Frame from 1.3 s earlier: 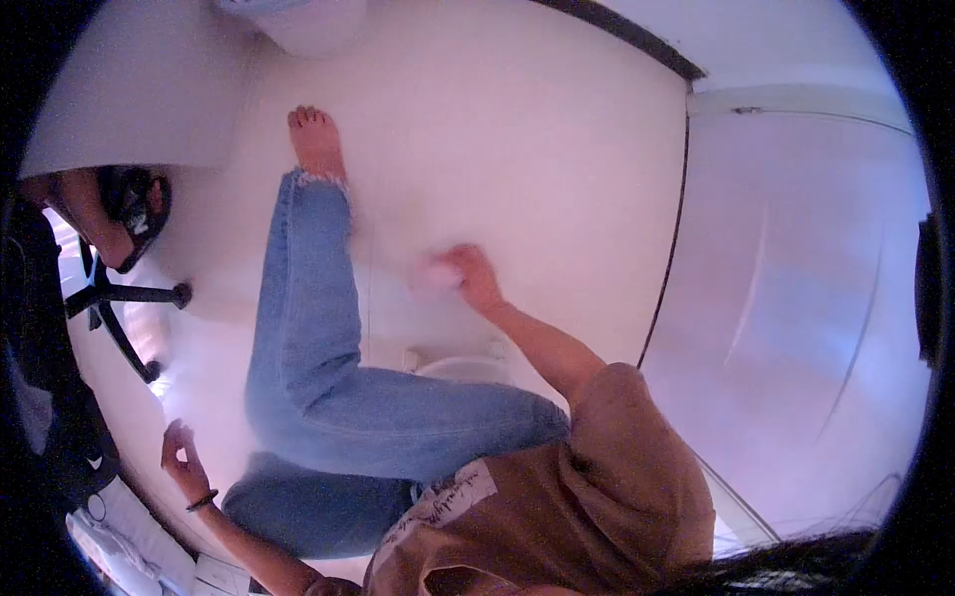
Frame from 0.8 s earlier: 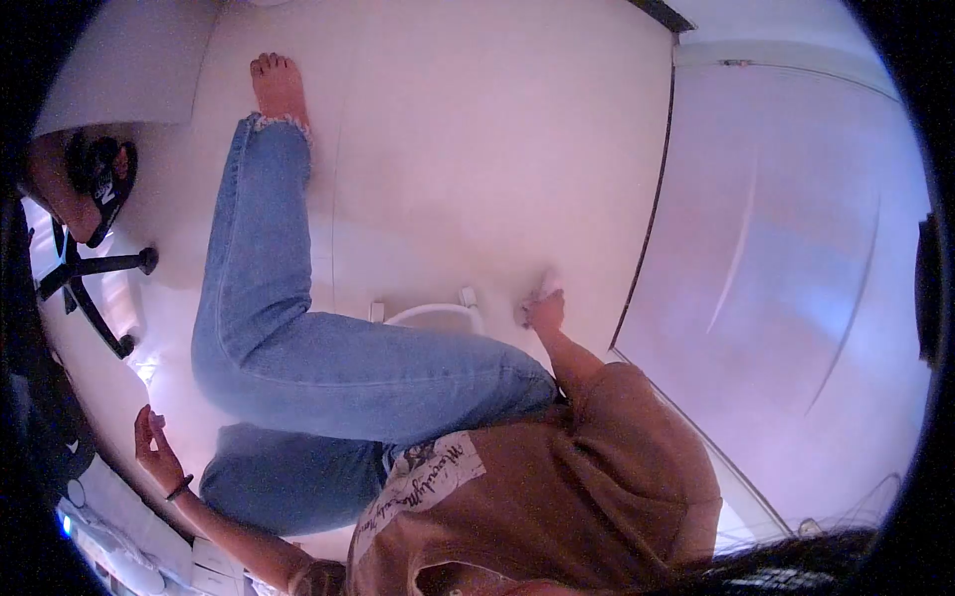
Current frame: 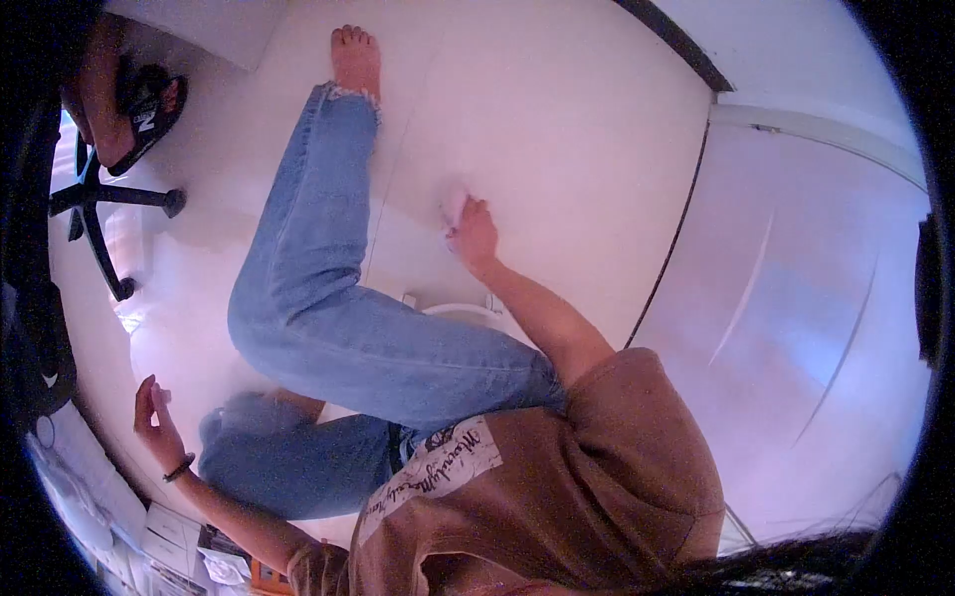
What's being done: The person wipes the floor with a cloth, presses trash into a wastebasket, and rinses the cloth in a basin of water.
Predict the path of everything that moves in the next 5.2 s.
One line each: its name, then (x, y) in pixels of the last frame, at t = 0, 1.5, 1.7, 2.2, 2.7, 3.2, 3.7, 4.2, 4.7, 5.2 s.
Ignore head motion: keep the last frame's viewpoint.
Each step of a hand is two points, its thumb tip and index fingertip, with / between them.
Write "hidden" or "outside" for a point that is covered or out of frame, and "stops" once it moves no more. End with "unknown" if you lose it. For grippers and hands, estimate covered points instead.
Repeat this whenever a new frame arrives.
pink cloth: (457, 206) (633, 15) (390, 194) (393, 232) (345, 231) (339, 230) (357, 248) (348, 248) (392, 217) (287, 275)
left hand: (154, 392)/(152, 378) (170, 416)/(155, 407) (167, 412)/(151, 402) (163, 402)/(140, 384) (158, 401)/(137, 384) (162, 403)/(139, 385) (155, 396)/(137, 382) (156, 388)/(145, 379) stops
right hand: (449, 222)/(467, 195) (640, 36)/(615, 17) (388, 185)/(382, 178) (393, 240)/(401, 225) (347, 242)/(358, 195) (358, 258)/(323, 231) (369, 260)/(349, 257) (347, 243)/(335, 237) (390, 218)/(391, 212) (285, 267)/(277, 261)

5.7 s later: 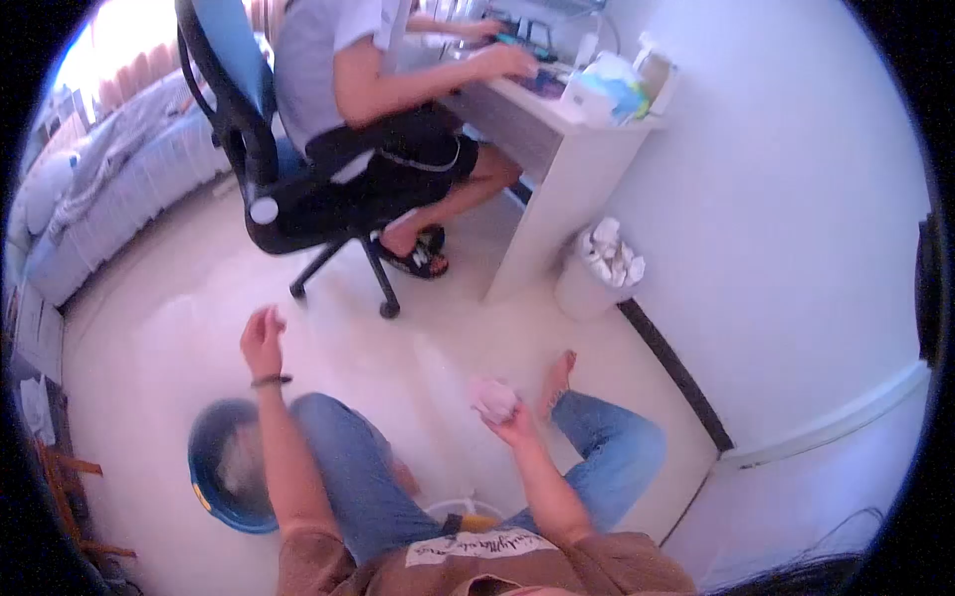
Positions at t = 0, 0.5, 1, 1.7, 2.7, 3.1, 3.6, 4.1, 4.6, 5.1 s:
pink cloth: (494, 399) (549, 402) (539, 400) (528, 384) (419, 363) (427, 394) (445, 426) (439, 423) (438, 414) (423, 420)
blue basin with yellow handles: (242, 465) (243, 468) (246, 462) (300, 401) (374, 380) (406, 391) (415, 393) (432, 396) stops
left hand: (276, 317)/(278, 317) (293, 451)/(263, 449) (299, 442)/(284, 438) (363, 398)/(347, 391) (440, 422)/(443, 405) (450, 444)/(452, 428) (476, 432)/(477, 418) (401, 383)/(389, 371) (425, 408)/(418, 403) (441, 444)/(431, 422)
right hand: (514, 389)/(494, 379) (564, 403)/(555, 389) (549, 398)/(537, 388) (538, 381)/(527, 374) (424, 361)/(424, 351) (421, 396)/(431, 385) (449, 423)/(451, 419) (458, 421)/(457, 414) (445, 411)/(445, 410) (444, 422)/(448, 425)

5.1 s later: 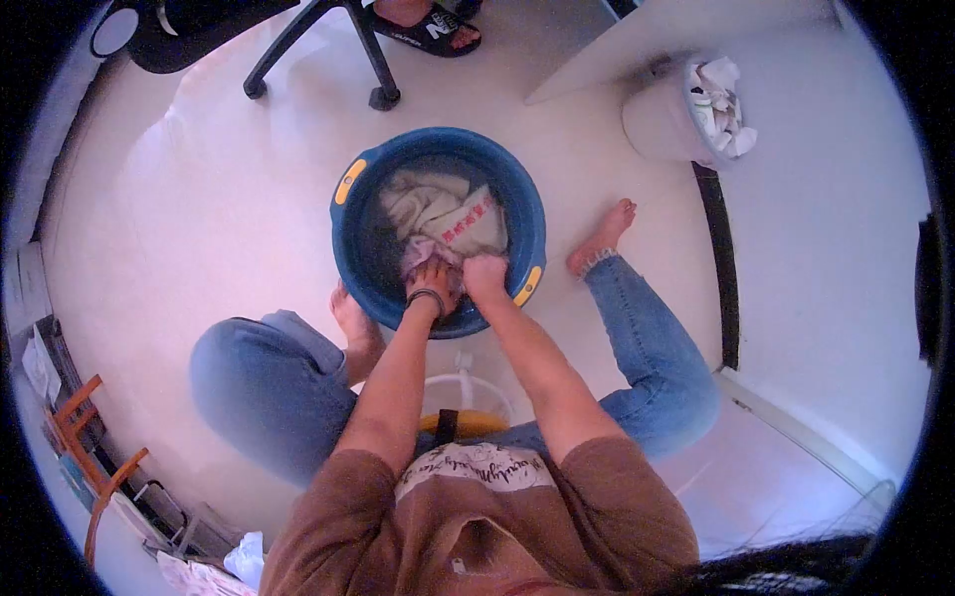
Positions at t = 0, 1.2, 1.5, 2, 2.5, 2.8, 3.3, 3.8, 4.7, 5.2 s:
pink cloth: (433, 259) (459, 260) (456, 267) (453, 267) (475, 261) (472, 269) (462, 233) (479, 249) (465, 248) (460, 249)
left hand: (453, 294)/(443, 260) (429, 246)/(408, 244) (457, 253)/(441, 244) (457, 227)/(452, 222) (449, 228)/(484, 231) (453, 233)/(497, 245) (492, 260)/(489, 237) (492, 250)/(492, 241) (500, 260)/(494, 240) (480, 253)/(466, 250)
right hand: (461, 267)/(465, 269) (496, 245)/(502, 236) (473, 268)/(474, 258) (442, 280)/(444, 266) (495, 234)/(491, 225) (486, 237)/(464, 229) (448, 211)/(456, 207) (458, 212)/(448, 222) (439, 217)/(426, 209) (452, 223)/(452, 218)

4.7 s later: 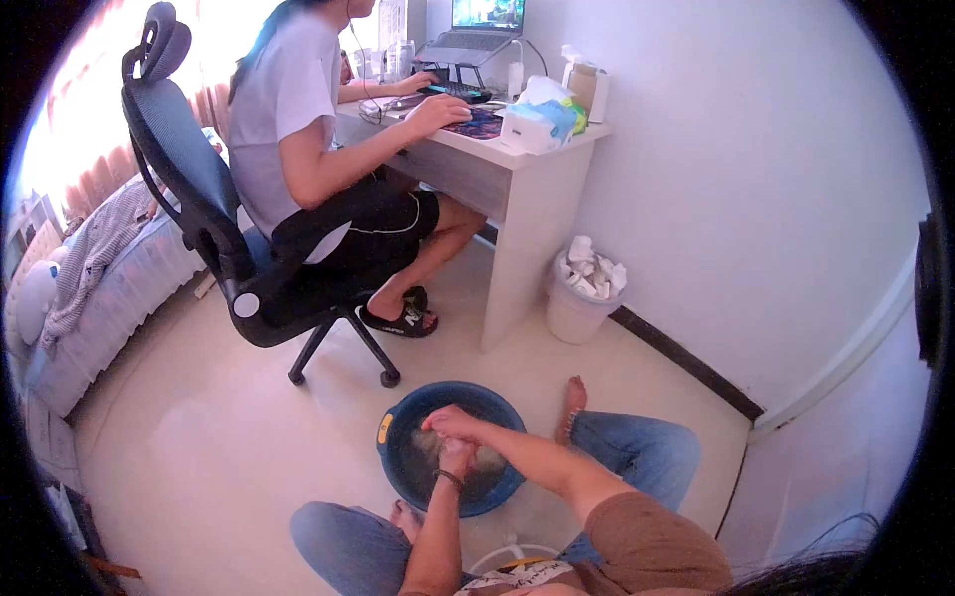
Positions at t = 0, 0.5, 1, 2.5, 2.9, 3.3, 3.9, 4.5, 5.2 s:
pink cloth: (455, 443) (457, 451) (468, 454) (507, 429) (507, 447) (488, 446) (531, 433) (276, 468) (311, 498)
left hand: (479, 442)/(473, 435) (472, 450)/(464, 454) (476, 451)/(468, 435) (469, 428)/(481, 407) (509, 432)/(507, 406) (478, 417)/(501, 405) (568, 462)/(522, 409) (272, 475)/(278, 468) (323, 487)/(305, 486)
right hand: (431, 427)/(423, 426) (443, 433)/(443, 432) (453, 435)/(464, 439) (527, 398)/(509, 396) (493, 432)/(486, 417) (487, 427)/(478, 415) (532, 398)/(502, 401) (493, 400)/(459, 387) (468, 421)/(437, 427)

